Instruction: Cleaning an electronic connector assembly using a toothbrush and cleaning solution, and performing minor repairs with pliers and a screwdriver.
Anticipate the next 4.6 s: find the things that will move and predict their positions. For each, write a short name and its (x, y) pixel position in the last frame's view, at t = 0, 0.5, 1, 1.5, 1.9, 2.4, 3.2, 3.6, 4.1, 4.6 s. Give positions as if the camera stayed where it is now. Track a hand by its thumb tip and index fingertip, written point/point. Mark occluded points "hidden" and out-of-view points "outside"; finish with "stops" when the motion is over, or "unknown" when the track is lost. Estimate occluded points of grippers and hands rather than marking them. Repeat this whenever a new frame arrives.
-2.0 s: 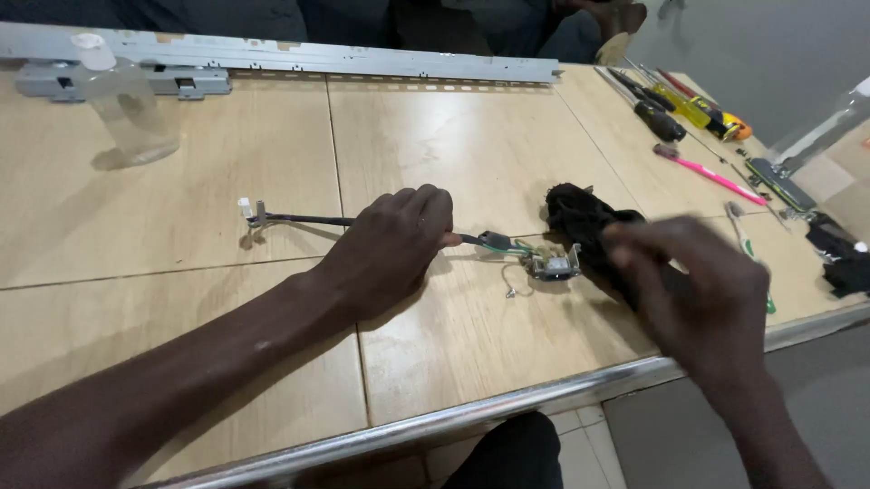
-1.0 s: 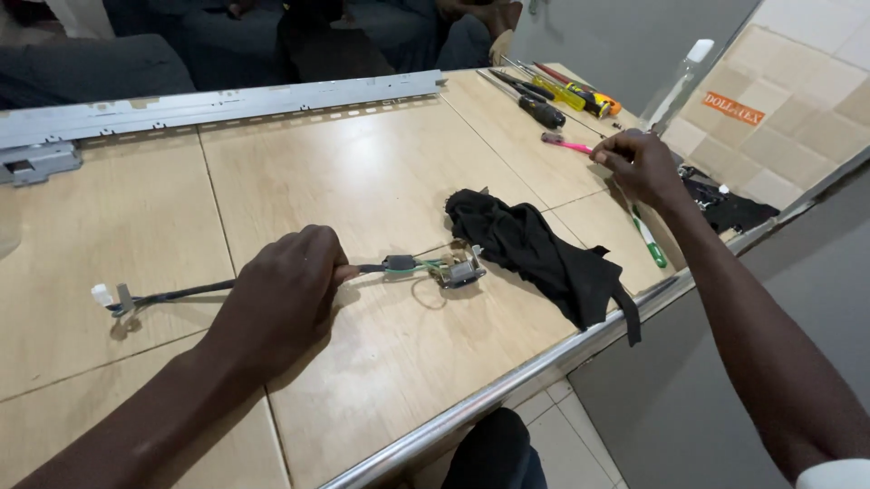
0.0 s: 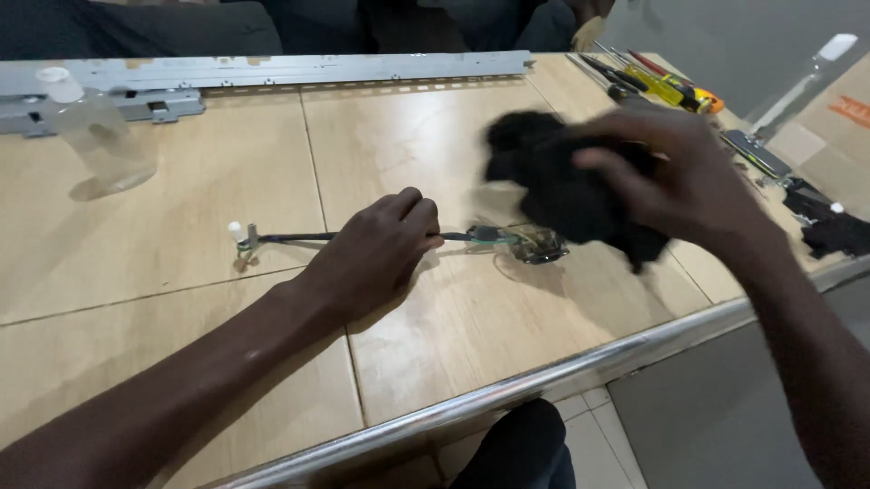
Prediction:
black cable with power socket and white connector: (455, 236) (338, 224) (348, 223) (335, 219) (456, 216) (334, 221) (440, 211) (443, 213) (441, 204) (439, 197)
black cloth: (568, 183) (491, 197) (520, 234) (490, 217) (497, 149) (505, 221) (501, 199) (506, 220) (501, 210) (510, 195)
left hand: (436, 243)/(424, 244) (424, 251)/(447, 235) (433, 237)/(437, 240) (428, 231)/(433, 229) (420, 238)/(426, 235) (420, 240)/(429, 231) (429, 224)/(418, 218) (432, 225)/(422, 223) (428, 217)/(418, 214) (426, 210)/(416, 211)
right hand: (578, 157)/(568, 138) (480, 189)/(472, 175) (460, 216)/(454, 212) (458, 191)/(454, 189) (497, 115)/(492, 124) (460, 223)/(450, 201) (476, 216)/(465, 188) (464, 208)/(462, 187) (460, 207)/(469, 181) (468, 196)/(480, 162)

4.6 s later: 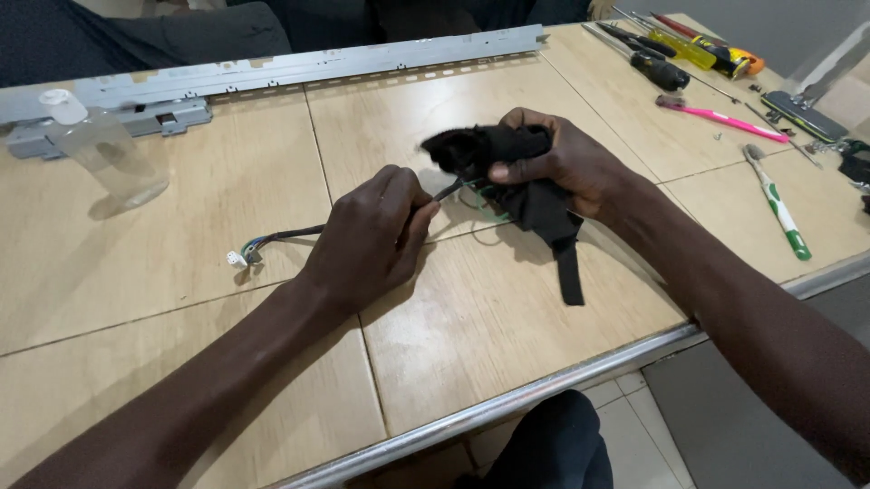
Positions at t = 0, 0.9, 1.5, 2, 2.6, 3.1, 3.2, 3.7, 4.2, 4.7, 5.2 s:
black cable with power socket and white connector: (446, 192) (320, 213) (337, 213) (469, 208) (336, 221) (467, 213) (463, 210) (423, 208) (420, 210) (424, 213) (376, 219)
black cloth: (523, 183) (508, 209) (508, 200) (593, 90) (517, 209) (526, 141) (583, 106) (570, 142) (555, 156) (559, 167) (557, 170)
left hand: (432, 207)/(423, 209) (427, 220)/(428, 214) (421, 226)/(432, 224) (419, 217)/(441, 224) (438, 223)/(435, 216) (448, 231)/(447, 218) (442, 229)/(434, 221) (393, 200)/(397, 235) (390, 196)/(384, 229) (407, 227)/(394, 220) (504, 218)/(494, 184)
right hand: (476, 188)/(487, 151) (457, 207)/(448, 177) (479, 196)/(468, 168) (591, 47)/(602, 28) (483, 207)/(464, 193) (539, 96)/(530, 99) (613, 52)/(608, 60) (573, 116)/(564, 91) (575, 110)/(554, 93) (557, 176)/(550, 138) (522, 164)/(532, 145)

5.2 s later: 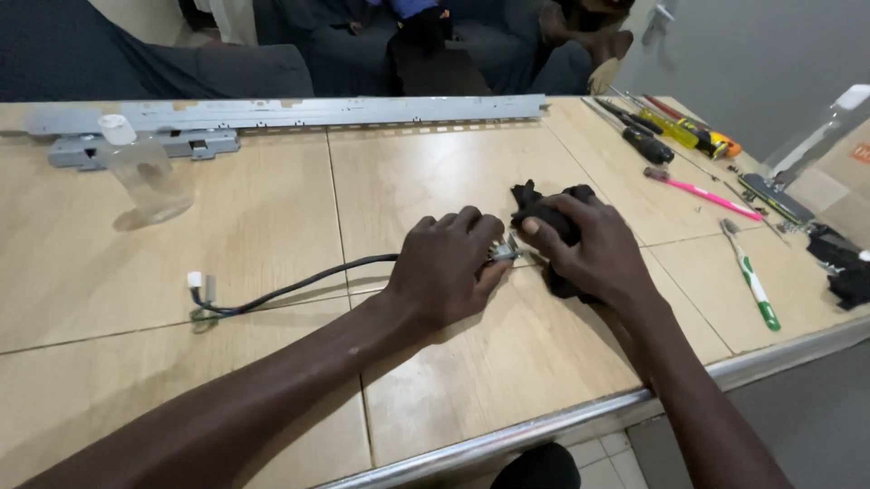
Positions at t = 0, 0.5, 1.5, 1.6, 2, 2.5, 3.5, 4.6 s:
black cable with power socket and white connector: (386, 258) (385, 264) (498, 245) (498, 252) (491, 251) (501, 255) (480, 228) (476, 226)
black cloth: (555, 228) (540, 256) (608, 242) stops
black-handled needle-nose pliers: (631, 120) (631, 120) (631, 120) (631, 120) (631, 120) (631, 120) (623, 112) (673, 83)
left hand: (504, 268)/(497, 236) (502, 269)/(483, 231) (490, 265)/(499, 192) (486, 266)/(504, 195) (474, 287)/(490, 192) (489, 242)/(499, 225) (474, 206)/(486, 240) (470, 202)/(473, 227)
right hand: (524, 221)/(533, 204) (508, 250)/(499, 227) (536, 233)/(528, 218) (501, 253)/(499, 224) (508, 257)/(510, 240) (510, 265)/(519, 254) (634, 110)/(633, 105) (670, 84)/(685, 87)

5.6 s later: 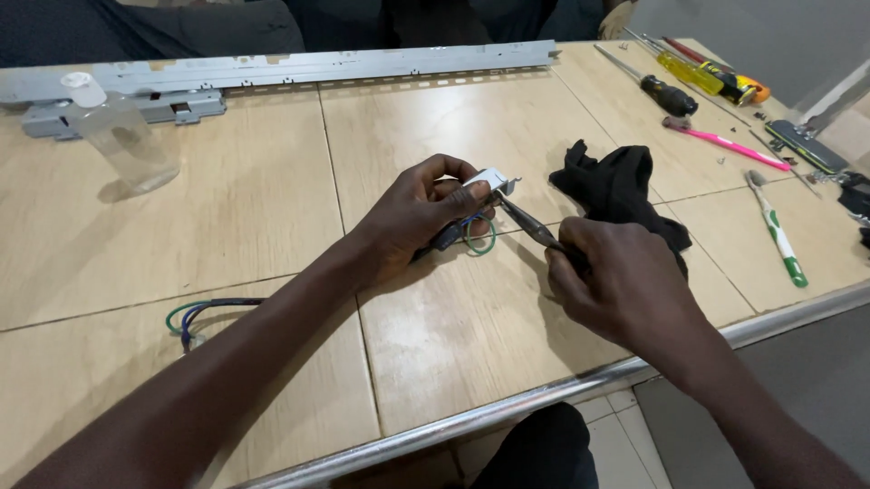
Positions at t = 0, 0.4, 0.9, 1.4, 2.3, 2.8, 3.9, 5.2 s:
black cable with power socket and white connector: (469, 211) (468, 213) (462, 214) (444, 204) (430, 220) (421, 225) (413, 236) (400, 206)
black-handled needle-nose pliers: (541, 234) (537, 234) (530, 233) (494, 230) (495, 248) (469, 249) (501, 294) (513, 221)
left hand: (485, 189)/(480, 184) (487, 189)/(481, 185) (476, 147)/(477, 187) (453, 137)/(444, 205) (436, 158)/(456, 198) (425, 164)/(422, 201) (414, 150)/(408, 194) (408, 111)/(403, 189)
right hand: (555, 259)/(579, 278) (548, 258)/(577, 277) (522, 255)/(527, 232) (494, 247)/(490, 249) (486, 270)/(502, 261) (470, 272)/(442, 226) (512, 311)/(498, 337) (530, 232)/(529, 250)

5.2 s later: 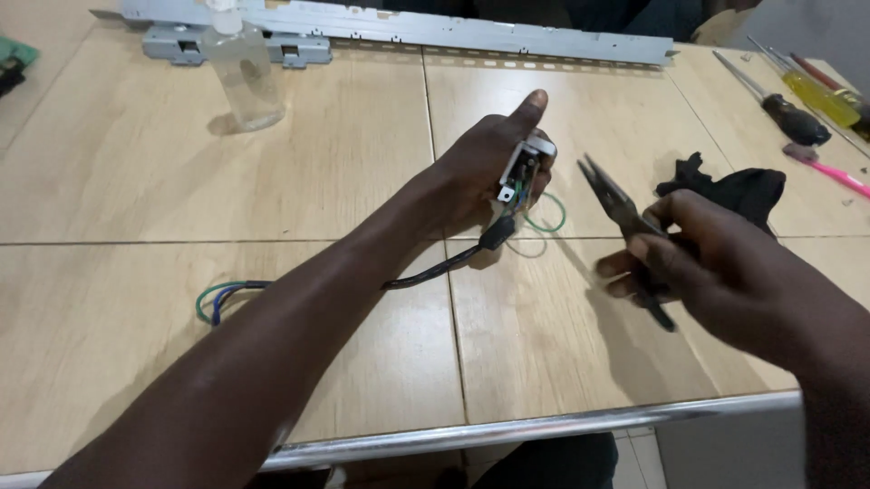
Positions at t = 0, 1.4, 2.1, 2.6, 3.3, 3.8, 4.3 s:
black cable with power socket and white connector: (514, 187) (521, 201) (525, 204) (549, 274) (641, 278) stops
black-handled needle-nose pliers: (629, 224) (584, 233) (584, 233) (597, 245) stops
left hand: (548, 87)/(521, 170) (554, 82)/(570, 184) (574, 93)/(571, 194) (595, 193)/(583, 262) (646, 277)/(655, 262) (638, 265)/(652, 271) (627, 265)/(650, 270)
right hand: (645, 239)/(638, 257) (589, 233)/(602, 240) (590, 236)/(599, 242) (608, 241)/(594, 204) (684, 283)/(672, 254) stops

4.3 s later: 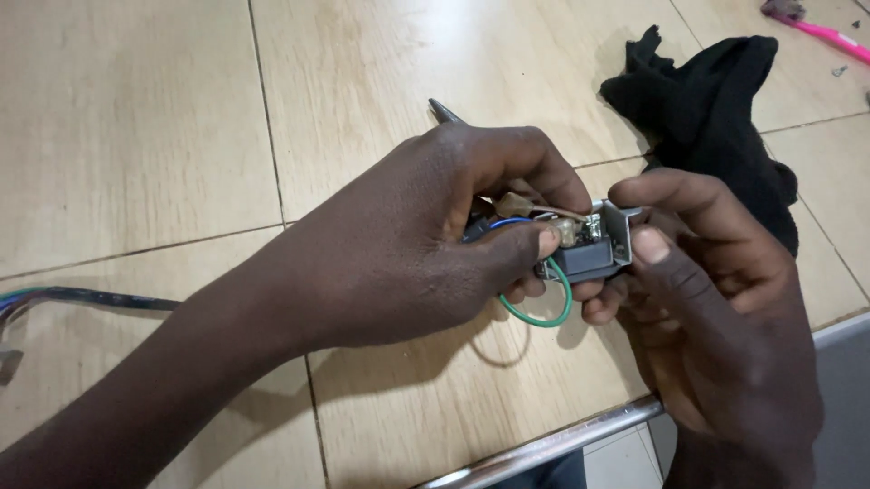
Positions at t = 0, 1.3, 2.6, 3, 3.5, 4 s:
black cable with power socket and white connector: (571, 244) (451, 212) (420, 194) (432, 207) (433, 202) (423, 197)
pink toothbrush: (825, 34) (825, 34) (825, 34) outside outside outside
left hand: (548, 231)/(587, 232) (448, 238)/(459, 199) (430, 240)/(423, 179) (429, 243)/(419, 200) (423, 244)/(439, 187) (437, 249)/(421, 195)
right hand: (638, 243)/(617, 192) (663, 236)/(639, 202) outside outside outside outside

